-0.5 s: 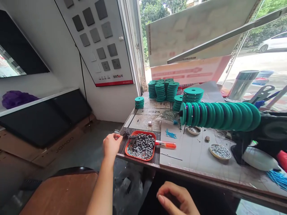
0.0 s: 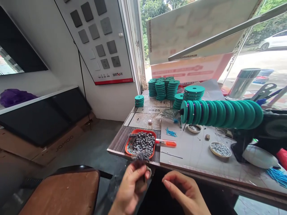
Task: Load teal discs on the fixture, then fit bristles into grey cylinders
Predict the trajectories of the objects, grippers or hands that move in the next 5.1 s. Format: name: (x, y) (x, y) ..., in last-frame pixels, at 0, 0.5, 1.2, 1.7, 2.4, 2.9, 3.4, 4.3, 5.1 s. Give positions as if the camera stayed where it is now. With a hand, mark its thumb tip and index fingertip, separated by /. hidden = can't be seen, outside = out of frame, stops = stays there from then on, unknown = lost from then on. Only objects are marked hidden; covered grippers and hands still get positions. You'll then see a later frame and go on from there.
dark bunch of bristles with grey cylinders: (141, 159) (152, 177) (145, 179) (144, 178) (148, 179) (149, 175) (122, 138) (123, 135) (123, 135)
left hand: (145, 162)/(142, 163) (163, 185)/(157, 188) (158, 181)/(155, 185) (157, 179)/(155, 188) (160, 182)/(152, 183) (158, 183)/(152, 182) (121, 138)/(119, 139) (136, 146)/(136, 147) (159, 178)/(159, 180)
right hand: (162, 181)/(161, 186) (162, 179)/(162, 183) (166, 184)/(163, 189) (169, 186)/(165, 191) (169, 185)/(163, 185) (167, 191)/(162, 190) (166, 185)/(165, 191) (164, 182)/(162, 188) (159, 190)/(162, 197)

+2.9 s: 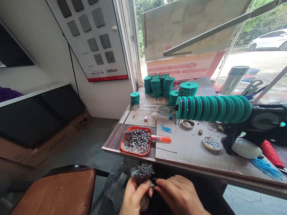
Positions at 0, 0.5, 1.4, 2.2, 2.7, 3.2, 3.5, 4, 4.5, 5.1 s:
small bundle of blue-tipped bristles: hidden hidden hidden (145, 170) (145, 170) (142, 170) (141, 175) (144, 178) (148, 179) (149, 182)
dark bunch of bristles with grey cylinders: (144, 171) (117, 136) (118, 133) stops
small grey cylinder: hidden hidden hidden (154, 174) (155, 175) (156, 176) (157, 176) (159, 177) (162, 180) (163, 179)
left hand: (154, 179)/(148, 178) (116, 136)/(115, 137) (132, 143)/(132, 144) (154, 174)/(154, 176) (155, 175)/(154, 177) (156, 175)/(152, 175) (159, 178)/(154, 177) (163, 178)/(160, 180) (165, 180)/(162, 182) (165, 180)/(165, 182)
right hand: (162, 186)/(157, 185) (162, 181)/(161, 186) (159, 178)/(157, 183) (155, 185)/(158, 192) (157, 185)/(160, 192) (155, 179)/(159, 189) (158, 177)/(160, 187) (159, 176)/(158, 183) (165, 176)/(163, 175) (162, 173)/(164, 175)

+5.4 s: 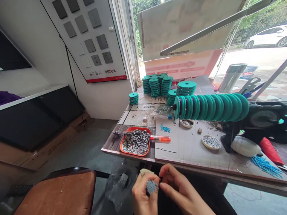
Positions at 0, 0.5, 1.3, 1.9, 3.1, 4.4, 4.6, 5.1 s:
small bundle of blue-tipped bristles: (151, 187) (148, 180) (128, 179) hidden hidden hidden hidden hidden
large bunch of bristles with grey cylinders: (127, 136) (127, 136) (127, 136) (129, 133) (120, 118) (148, 173) (147, 173) (141, 177)
left hand: (158, 177)/(158, 182) (156, 184)/(154, 183) (148, 184)/(144, 193) (127, 133)/(125, 136) (122, 116)/(120, 120) (158, 174)/(154, 174) (158, 175)/(154, 175) (155, 174)/(153, 182)
right hand: (159, 182)/(160, 180) (157, 184)/(163, 184) (154, 192)/(153, 192) (154, 185)/(157, 192) (156, 183)/(158, 188) (161, 170)/(161, 178) (160, 171)/(161, 178) (165, 185)/(160, 190)

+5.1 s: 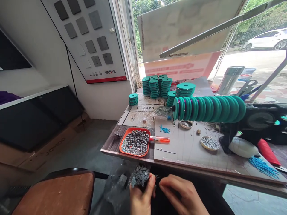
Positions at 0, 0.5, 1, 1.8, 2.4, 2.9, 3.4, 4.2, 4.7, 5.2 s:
small bundle of blue-tipped bristles: hidden hidden hidden hidden hidden hidden (140, 182) (145, 163) (146, 172) (148, 178)
large bunch of bristles with grey cylinders: (140, 177) (146, 190) (147, 192) (147, 192) (148, 194) (148, 186) (149, 179) (137, 139) stops
left hand: (155, 175)/(152, 183) (155, 179)/(154, 179) (153, 182)/(154, 180) stops
right hand: (164, 186)/(159, 191) (163, 190)/(159, 192) (164, 191)/(160, 192) (163, 191)/(160, 192) (164, 187)/(161, 192) (167, 184)/(164, 188) (164, 197)/(169, 205) (165, 179)/(161, 183) (167, 182)/(160, 183) (167, 182)/(160, 183)

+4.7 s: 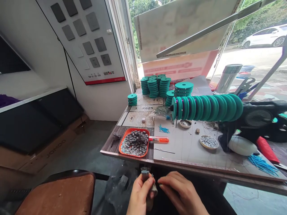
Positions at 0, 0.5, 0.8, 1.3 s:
small bundle of blue-tipped bristles: (145, 173) (148, 179) (148, 179) (151, 182)
left hand: (154, 175)/(151, 180) (155, 177)/(153, 188) stops
right hand: (166, 183)/(159, 184) (166, 182)/(159, 183) (166, 183)/(159, 185) (166, 183)/(165, 187)

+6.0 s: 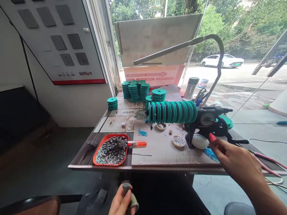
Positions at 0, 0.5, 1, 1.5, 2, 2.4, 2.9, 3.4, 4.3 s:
small bundle of blue-tipped bristles: hidden hidden (129, 193) (126, 193) (130, 195) (129, 196) (125, 194) (130, 199) (83, 195)
right hand: (210, 145)/(214, 149) (207, 138)/(211, 145) (174, 196)/(176, 198) (148, 196)/(148, 204) (146, 193)/(148, 203) (144, 194)/(146, 203) (145, 197)/(149, 207) (142, 199)/(141, 204) unknown

